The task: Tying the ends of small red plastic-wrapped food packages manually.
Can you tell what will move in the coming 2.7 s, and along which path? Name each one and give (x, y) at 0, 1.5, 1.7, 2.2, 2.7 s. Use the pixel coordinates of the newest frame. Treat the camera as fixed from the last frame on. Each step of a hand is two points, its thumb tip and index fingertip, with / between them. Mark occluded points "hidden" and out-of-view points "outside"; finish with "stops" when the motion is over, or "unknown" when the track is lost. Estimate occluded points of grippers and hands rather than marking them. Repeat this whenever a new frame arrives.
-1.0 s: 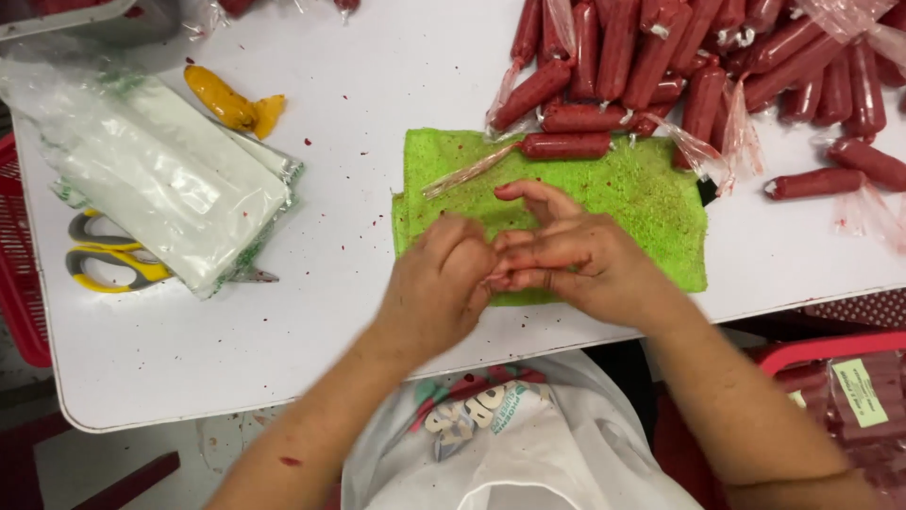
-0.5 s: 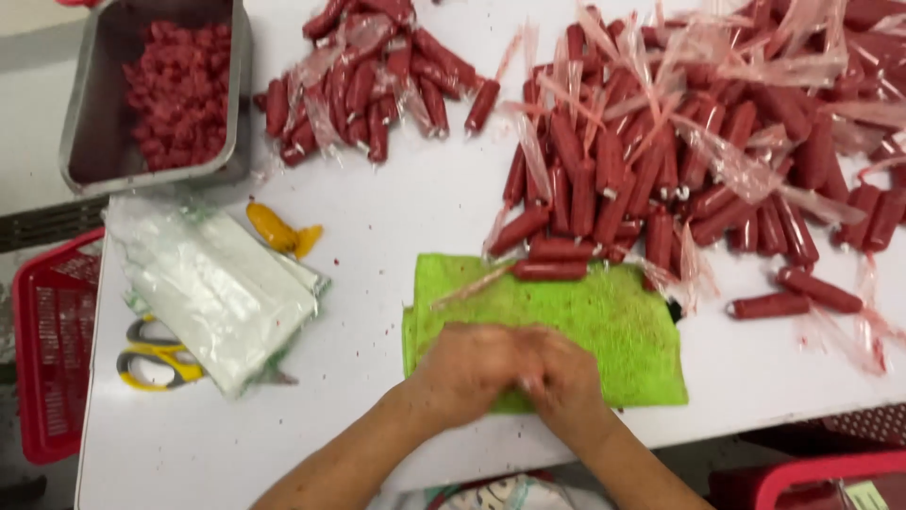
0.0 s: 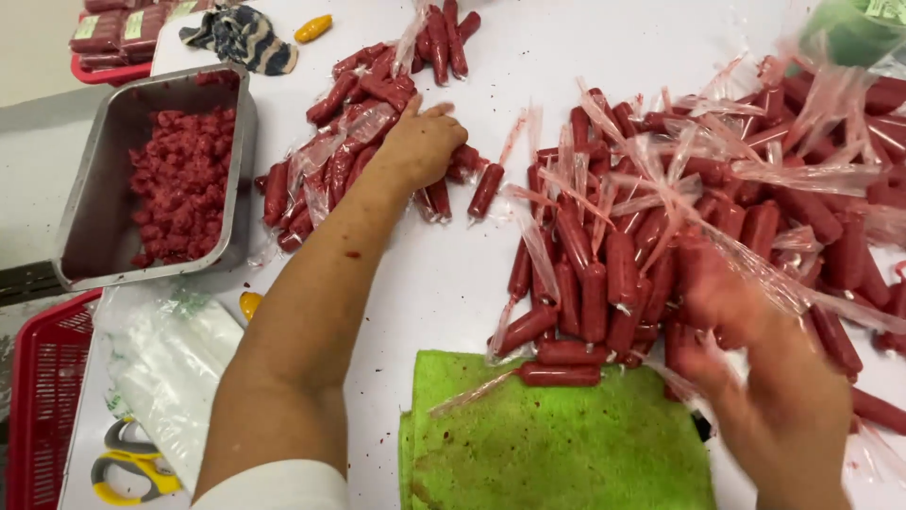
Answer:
left hand: (446, 154)/(457, 153) outside outside outside outside
right hand: (676, 356)/(688, 296) outside outside outside outside

